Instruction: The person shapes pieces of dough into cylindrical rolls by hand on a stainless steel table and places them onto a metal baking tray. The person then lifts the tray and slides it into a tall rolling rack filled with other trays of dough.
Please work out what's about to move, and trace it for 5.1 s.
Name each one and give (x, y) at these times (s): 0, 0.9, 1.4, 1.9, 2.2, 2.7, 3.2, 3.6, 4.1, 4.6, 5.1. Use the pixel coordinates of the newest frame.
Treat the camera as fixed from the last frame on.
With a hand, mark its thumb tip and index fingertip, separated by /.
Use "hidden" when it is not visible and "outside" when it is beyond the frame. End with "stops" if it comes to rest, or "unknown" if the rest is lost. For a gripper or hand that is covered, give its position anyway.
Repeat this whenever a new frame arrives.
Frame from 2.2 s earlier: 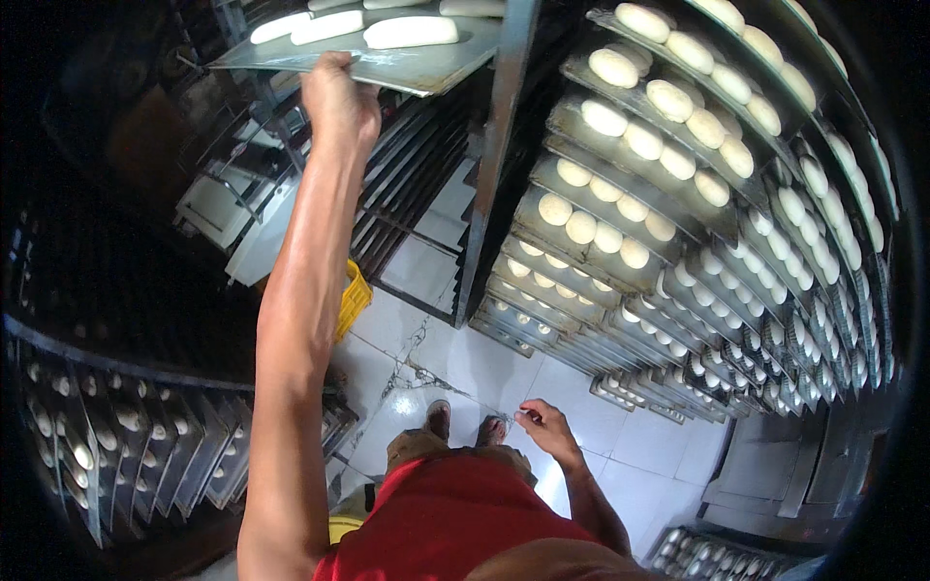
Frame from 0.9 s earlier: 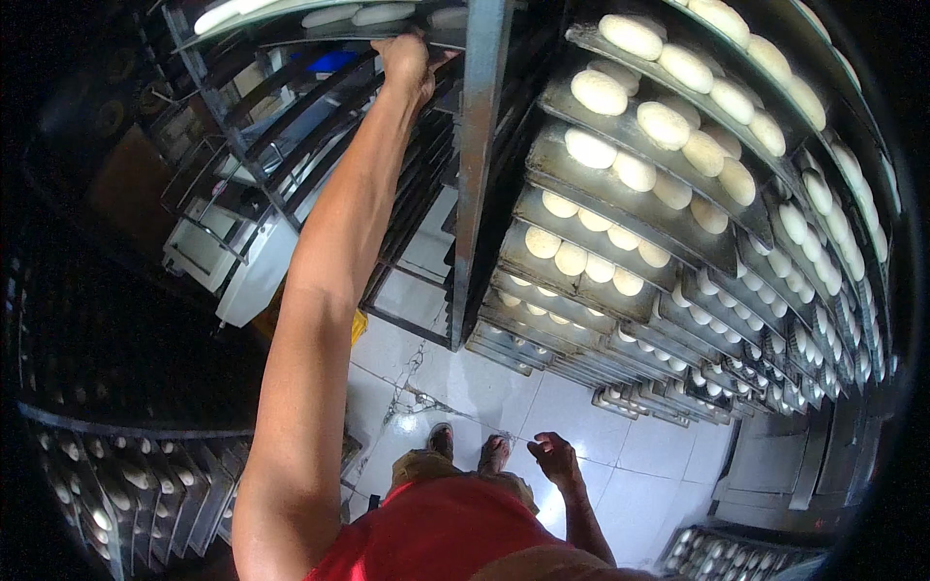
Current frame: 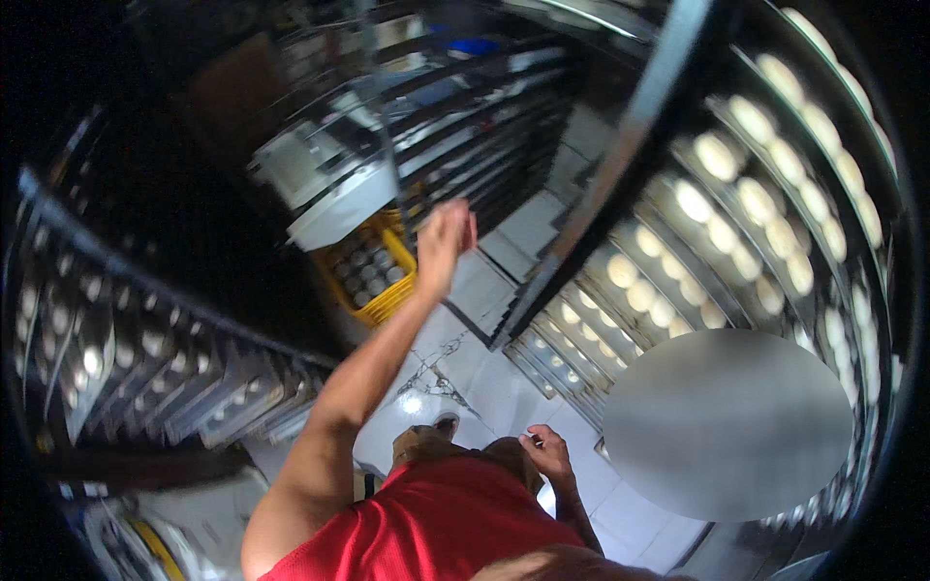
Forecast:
left hand: (456, 217)/(465, 222) (497, 563)/(486, 566) outside outside outside outside outside outside outside outside outside
right hand: (518, 438)/(528, 430) (439, 521)/(432, 512) outside outside outside outside outside outside outside outside outside

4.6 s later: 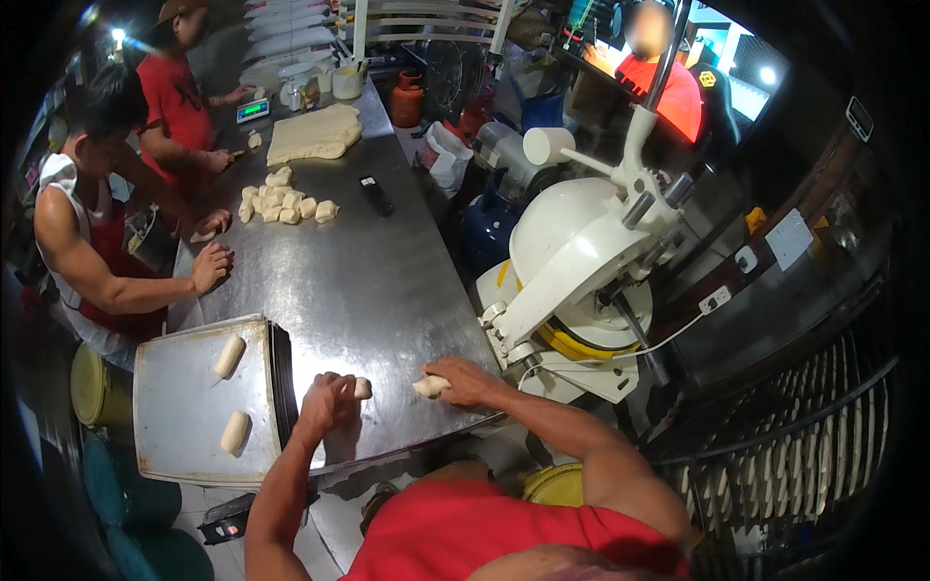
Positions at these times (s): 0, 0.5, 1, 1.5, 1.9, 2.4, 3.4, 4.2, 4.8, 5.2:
dough piece shaped into a roll: (357, 388) (338, 379) (339, 389) (340, 399) (341, 407) (341, 396) (348, 382) (353, 388) (356, 393) (355, 423)
dough piece shaped into a roll: (432, 386) (447, 379) (448, 380) (448, 381) (449, 382) (438, 376) (432, 371) (438, 380) (444, 382) (464, 401)
left hand: (349, 408)/(351, 375) (363, 375)/(352, 353) (378, 381)/(360, 353) (386, 404)/(367, 368) (369, 387)/(360, 364) (372, 396)/(354, 375) (374, 387)/(357, 374) (378, 390)/(360, 382) (379, 391)/(363, 388) (392, 441)/(365, 409)
right hand: (442, 391)/(423, 366) (402, 367)/(400, 333) (405, 372)/(402, 341) (411, 381)/(407, 349) (419, 368)/(419, 350) (420, 379)/(427, 366) (410, 373)/(428, 367) (420, 386)/(436, 377) (424, 390)/(439, 378) (447, 434)/(446, 391)

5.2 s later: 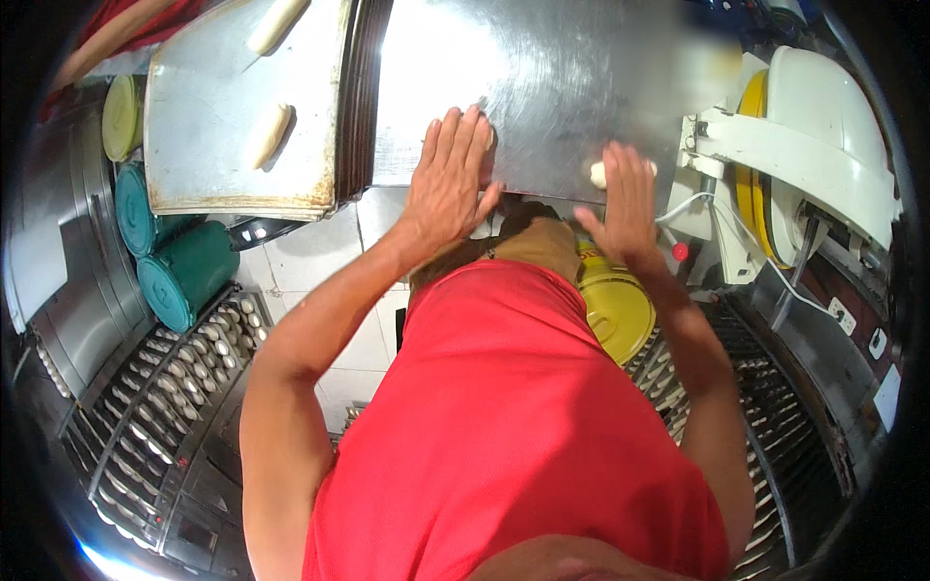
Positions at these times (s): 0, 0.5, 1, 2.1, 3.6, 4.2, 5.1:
dough piece shaped into a roll: (468, 138) (500, 91) (506, 64) (189, 173) (182, 175) (171, 192) (155, 199)
dough piece shaped into a roll: (620, 173) (631, 146) (621, 106) (89, 255) (119, 143) (128, 153) (129, 127)
cylindrical dough roll: (278, 22) (278, 22) (278, 22) (278, 22) (278, 22) (278, 22) (266, 45)
left hand: (503, 173)/(486, 117) (527, 109)/(492, 50) (536, 59)/(497, 11) (226, 151)/(215, 128) (224, 156)/(219, 129) (223, 164)/(195, 141) (290, 157)/(278, 120)
right hand: (575, 197)/(605, 145) (563, 152)/(598, 105) (562, 97)/(586, 50) (220, 85)/(202, 69) (229, 46)/(217, 35) (230, 52)/(219, 29) (307, 42)/(300, 15)

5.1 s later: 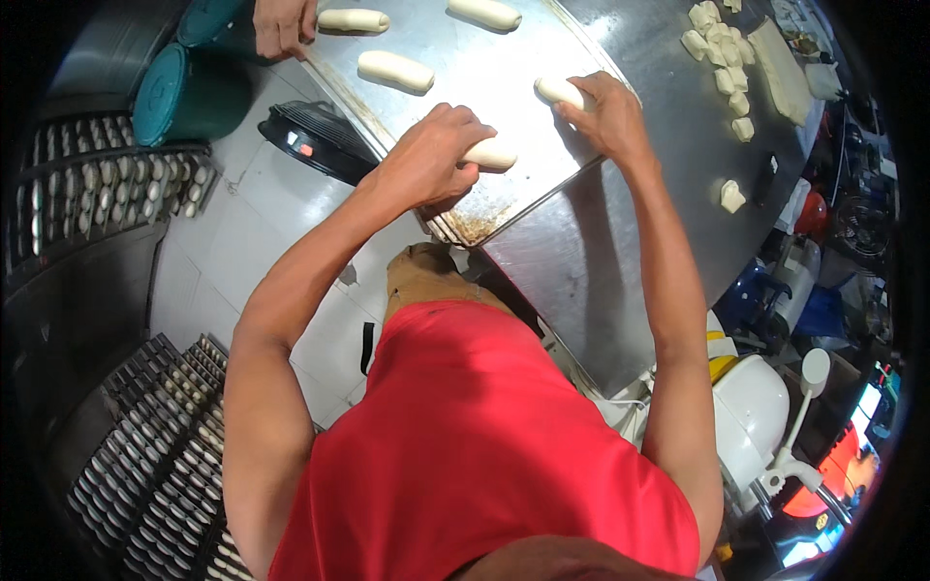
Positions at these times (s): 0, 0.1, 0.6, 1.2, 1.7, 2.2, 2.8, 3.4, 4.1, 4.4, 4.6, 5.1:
dough piece shaped into a roll: (484, 12) (484, 12) (484, 12) (484, 12) (484, 12) (484, 12) outside hidden hidden hidden hidden hidden
cylindrical dough roll: (485, 154) (481, 153) (468, 146) (468, 146) (468, 146) (468, 146) (468, 146) hidden hidden hidden hidden hidden
cylindrical dough roll: (561, 93) (568, 98) (549, 69) (549, 69) (549, 69) (549, 69) (549, 69) hidden hidden hidden hidden hidden
dough piece shaped into a roll: (732, 196) (732, 196) (722, 184) (727, 190) (684, 207) hidden hidden (686, 189) (674, 229) (671, 234) (666, 229) (667, 291)
dough piece shaped into a roll: hidden hidden hidden hidden hidden hidden hidden hidden (725, 57) (697, 52) (686, 49) (621, 242)
left hand: (465, 167)/(489, 133) (464, 168)/(486, 125) (606, 275)/(630, 247) (627, 252)/(640, 230) (220, 347)/(190, 354) (389, 411)/(376, 411) (330, 556)/(331, 575) (375, 412)/(362, 410) (603, 123)/(619, 105) (679, 57)/(699, 43) (666, 62)/(680, 53) (581, 244)/(597, 226)
right hand: (557, 109)/(569, 83) (564, 110)/(584, 73) (699, 185)/(727, 174) (723, 188)/(735, 186) (674, 202)/(693, 192) (621, 155)/(640, 141) (548, 135)/(568, 118) (672, 180)/(690, 183) (662, 222)/(673, 216) (654, 228)/(667, 221) (649, 225)/(663, 218) (645, 282)/(663, 277)

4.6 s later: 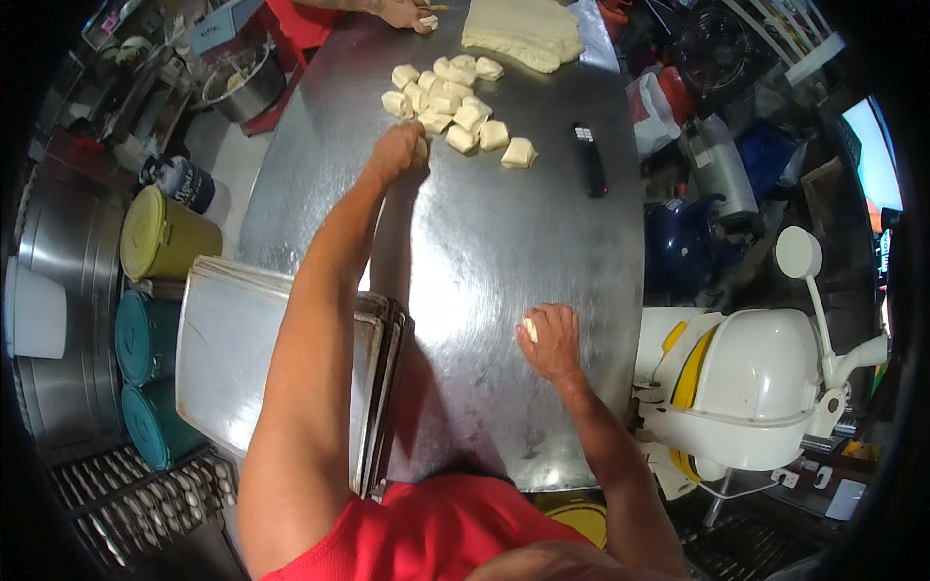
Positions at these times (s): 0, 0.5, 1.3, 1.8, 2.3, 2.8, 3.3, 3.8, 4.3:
dough piece shaped into a roll: (532, 330) (573, 374) (556, 405) (597, 383) (578, 413) (570, 394) (582, 421) (574, 417) (570, 413)
dough piece shaped into a roll: (417, 144) (465, 415) (481, 417) (467, 420) (463, 429) (459, 438) (455, 446) (472, 436) (473, 428)
left hand: (425, 166)/(429, 140) (462, 414)/(464, 389) (488, 419)/(464, 381) (464, 408)/(463, 377) (510, 393)/(506, 361) (505, 409)/(500, 368) (494, 402)/(487, 372) (489, 416)/(475, 390) (494, 411)/(476, 385)
right hand: (523, 331)/(530, 312) (556, 381)/(571, 361) (535, 423)/(563, 378) (581, 401)/(595, 369) (543, 378)/(559, 346) (549, 386)/(562, 356) (565, 395)/(570, 372) (559, 408)/(571, 389) (550, 407)/(569, 394)

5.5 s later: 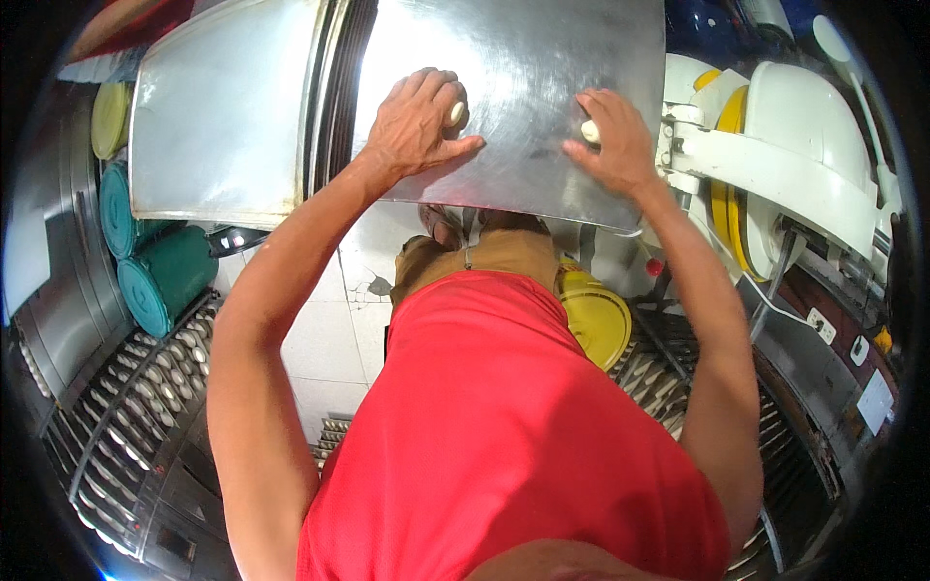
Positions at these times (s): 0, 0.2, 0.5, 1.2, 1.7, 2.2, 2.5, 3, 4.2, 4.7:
dough piece shaped into a roll: (593, 131) (593, 121) (589, 130) (604, 176) (605, 151) (593, 99) (587, 109) (593, 123) (230, 43) (230, 43)
dough piece shaped into a roll: (455, 112) (463, 113) (459, 108) (443, 167) (444, 129) (442, 80) (478, 94) (473, 117) hidden hidden
left hand: (486, 123)/(459, 95) (487, 103)/(460, 92) (492, 119)/(462, 94) (471, 194)/(452, 134) (502, 145)/(465, 90) (515, 80)/(475, 29) (510, 97)/(481, 40) (455, 131)/(460, 104) outside outside
right hand: (565, 126)/(590, 113) (560, 115)/(586, 107) (562, 121)/(583, 96) (562, 204)/(593, 143) (556, 158)/(589, 111) (553, 94)/(579, 52) (552, 110)/(571, 59) (605, 130)/(597, 103) (571, 13)/outside (556, 15)/outside

